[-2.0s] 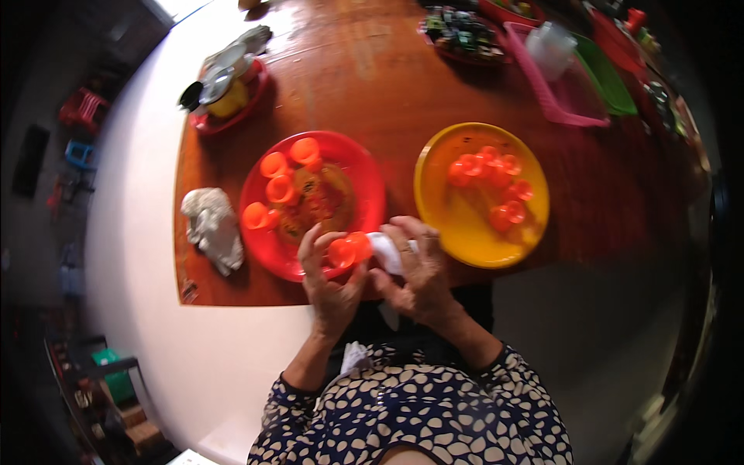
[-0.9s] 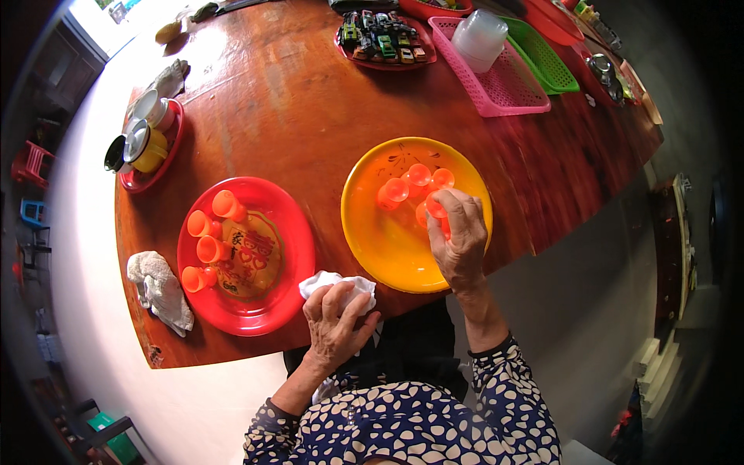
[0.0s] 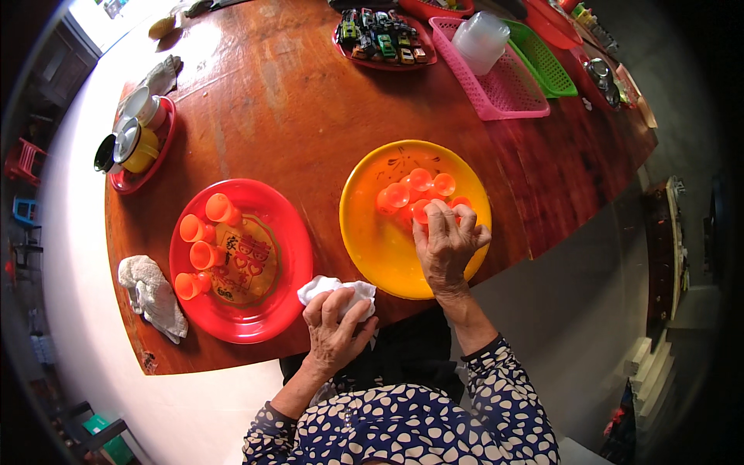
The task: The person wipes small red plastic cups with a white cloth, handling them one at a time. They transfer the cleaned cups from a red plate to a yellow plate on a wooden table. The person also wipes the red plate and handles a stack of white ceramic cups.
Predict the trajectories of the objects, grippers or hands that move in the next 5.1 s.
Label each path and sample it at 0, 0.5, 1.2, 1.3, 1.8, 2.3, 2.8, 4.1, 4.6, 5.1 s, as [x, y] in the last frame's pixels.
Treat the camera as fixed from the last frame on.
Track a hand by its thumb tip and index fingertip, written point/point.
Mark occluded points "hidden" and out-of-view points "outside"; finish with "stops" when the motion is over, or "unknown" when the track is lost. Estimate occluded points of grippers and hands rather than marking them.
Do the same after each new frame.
small red plastic stemmed cup: [191, 285] [191, 285] [191, 285] [191, 285] [191, 285] [191, 285] [203, 289] [257, 257] [263, 258] [274, 311]
left hand: [369, 320]/[367, 305] [367, 328]/[358, 302] [359, 330]/[355, 310] [360, 330]/[358, 311] [368, 326]/[364, 311] [264, 302]/[220, 297] [219, 285]/[188, 275] [312, 323]/[296, 313] [308, 325]/[294, 318] [285, 319]/[279, 296]
right hand: [420, 220]/[428, 205] [458, 243]/[479, 222] [448, 260]/[465, 228] [453, 252]/[472, 224] [443, 250]/[464, 229] [458, 278]/[473, 254] [349, 307]/[330, 286] [286, 246]/[249, 247] [292, 250]/[260, 241] [310, 325]/[292, 302]

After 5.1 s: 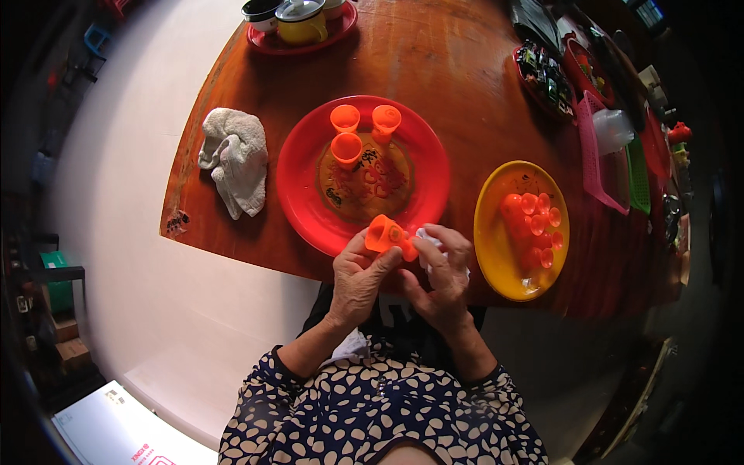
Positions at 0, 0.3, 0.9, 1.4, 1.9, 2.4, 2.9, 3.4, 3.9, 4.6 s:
small white wiping cloth: [432, 246] [430, 249] [409, 263] [413, 267] [438, 253] [430, 262] [426, 255] [428, 259] [439, 248] [442, 246]
small red plastic stemmed cup: [389, 237] [385, 236] [391, 250] [395, 252] [412, 263] [410, 266] [406, 262] [402, 259] [416, 270] [419, 271]
left hand: [397, 250]/[394, 227] [386, 245]/[382, 216] [407, 271]/[396, 230] [401, 267]/[397, 235] [418, 284]/[414, 238] [414, 278]/[411, 236] [410, 276]/[410, 232] [414, 276]/[412, 227] [415, 281]/[415, 237] [410, 282]/[413, 236]
right hand: [409, 268]/[421, 236] [425, 269]/[429, 247] [410, 269]/[416, 240] [409, 283]/[424, 242] [432, 258]/[443, 237] [425, 283]/[430, 268] [425, 277]/[424, 259] [419, 281]/[419, 265] [431, 273]/[434, 248] [434, 268]/[431, 247]

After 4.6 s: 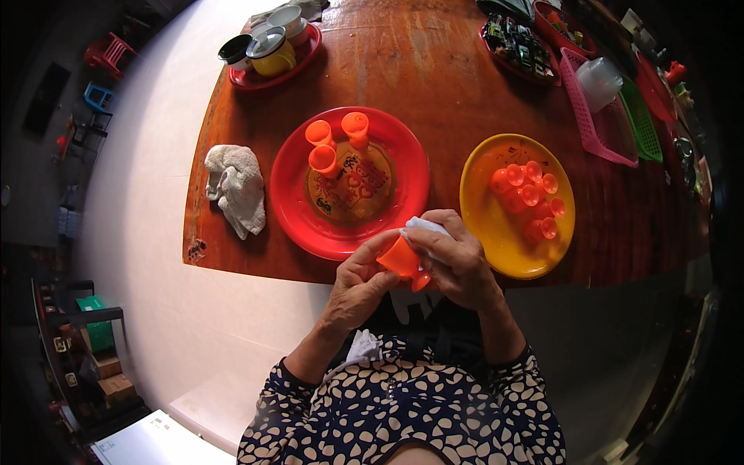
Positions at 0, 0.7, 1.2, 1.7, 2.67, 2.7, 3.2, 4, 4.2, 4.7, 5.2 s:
small white wiping cloth: [428, 234] [436, 238] [434, 240] [452, 240] [423, 239] [423, 239] [419, 244] [420, 253] [427, 248] [397, 270] [435, 238]
small red plastic stemmed cup: [402, 260] [402, 251] [400, 253] [395, 245] [401, 261] [401, 261] [394, 253] [402, 249] [408, 260] [405, 241] [408, 259]
left hand: [395, 272]/[395, 228] [400, 265]/[397, 223] [406, 271]/[391, 227] [397, 260]/[385, 220] [395, 260]/[403, 248] [395, 261]/[403, 250] [388, 258]/[395, 247] [397, 254]/[401, 249] [399, 261]/[403, 255] [397, 261]/[403, 255] [387, 259]/[393, 254]
right hand: [420, 256]/[408, 234] [431, 261]/[421, 242] [427, 262]/[421, 247] [447, 255]/[443, 231] [413, 257]/[409, 242] [414, 257]/[409, 242] [409, 270]/[401, 253] [412, 257]/[415, 239] [416, 254]/[419, 235] [402, 276]/[397, 263] [423, 242]/[420, 226]

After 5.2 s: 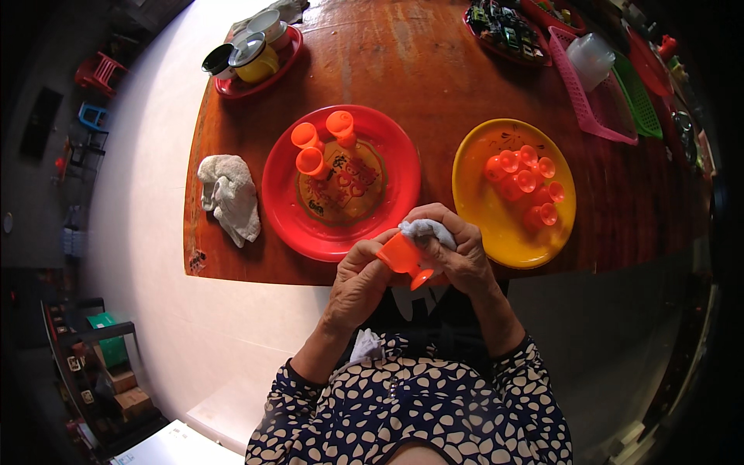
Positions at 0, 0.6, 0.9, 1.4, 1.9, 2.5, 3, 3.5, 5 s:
small white wiping cloth: [428, 234] [425, 242] [425, 242] [421, 236] [429, 240] [421, 251] [416, 256] [419, 248] [417, 247]
small red plastic stemmed cup: [402, 257] [392, 245] [388, 237] [379, 224] [382, 226] [381, 226] [383, 224] [390, 230] [382, 242]
left hand: [380, 258]/[387, 252] [370, 245]/[376, 236] [367, 236]/[372, 228] [360, 233]/[365, 226] [364, 237]/[364, 234] [366, 238]/[364, 233] [369, 237]/[367, 233] [373, 240]/[368, 226] [364, 241]/[381, 223]
right hand: [416, 238]/[412, 223] [412, 256]/[407, 235] [411, 251]/[409, 228] [407, 239]/[414, 217] [410, 243]/[413, 226] [411, 257]/[412, 233] [403, 269]/[403, 244] [408, 249]/[414, 230] [403, 247]/[408, 230]

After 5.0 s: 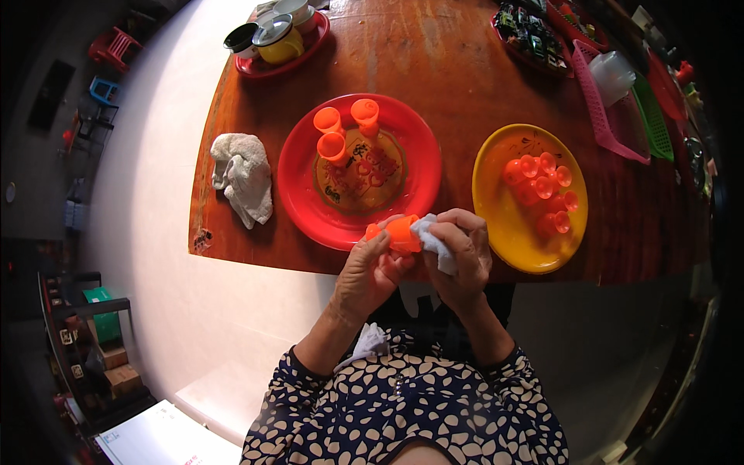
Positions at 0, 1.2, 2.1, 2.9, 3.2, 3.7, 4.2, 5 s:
small white wiping cloth: [435, 242] [445, 262] [438, 261] [440, 245] [438, 251] [448, 249] [445, 243] [438, 262]
small red plastic stemmed cup: [398, 234] [404, 244] [409, 242] [415, 268] [408, 262] [416, 256] [415, 261] [423, 272]
left hand: [381, 231]/[398, 215] [391, 242]/[404, 222] [414, 260]/[401, 230] [428, 287]/[417, 261] [418, 276]/[411, 254] [417, 261]/[416, 242] [416, 269]/[414, 252] [417, 274]/[414, 257]
right hand: [419, 241]/[428, 223] [428, 267]/[427, 249] [423, 262]/[434, 240] [430, 243]/[431, 222] [425, 265]/[430, 224] [435, 246]/[443, 229] [429, 244]/[435, 224] [439, 266]/[426, 254]

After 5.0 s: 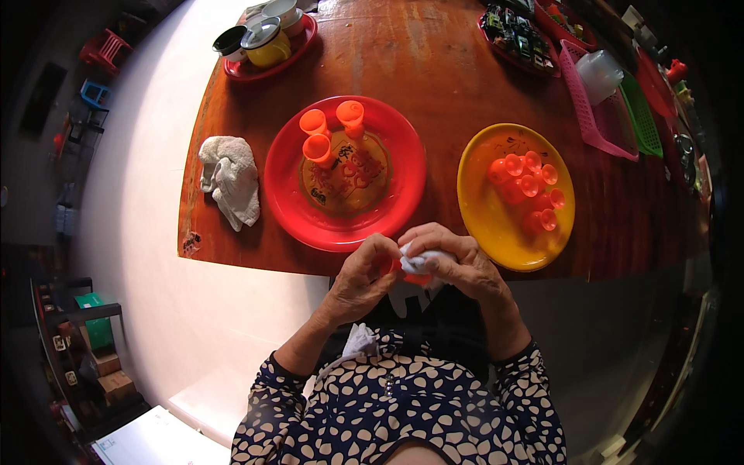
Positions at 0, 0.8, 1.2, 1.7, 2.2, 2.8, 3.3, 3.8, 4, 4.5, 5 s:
small white wiping cloth: [424, 262] [417, 266] [427, 245] [425, 239] [392, 268] [399, 249] [418, 240] [494, 250] [494, 250] [454, 251] [406, 240]
small red plastic stemmed cup: [409, 272] [396, 276] [410, 274] [395, 209] [374, 205] [379, 212] [369, 213] [393, 245] [416, 257] [533, 230] [515, 217]
left hand: [404, 274]/[401, 257] [404, 280]/[403, 266] [395, 284]/[386, 257] [383, 227]/[374, 218] [362, 220]/[363, 216] [368, 234]/[371, 224] [358, 228]/[352, 217] [401, 254]/[386, 237] [430, 270]/[415, 247] [448, 271]/[451, 253] [469, 256]/[477, 233]
right hand: [425, 265]/[411, 254] [419, 273]/[411, 260] [422, 240]/[404, 246] [417, 220]/[404, 209] [386, 272]/[379, 248] [387, 255]/[387, 233] [397, 259]/[406, 220] [395, 262]/[397, 231] [415, 268]/[430, 238] [522, 240]/[550, 217] [507, 226]/[529, 204]

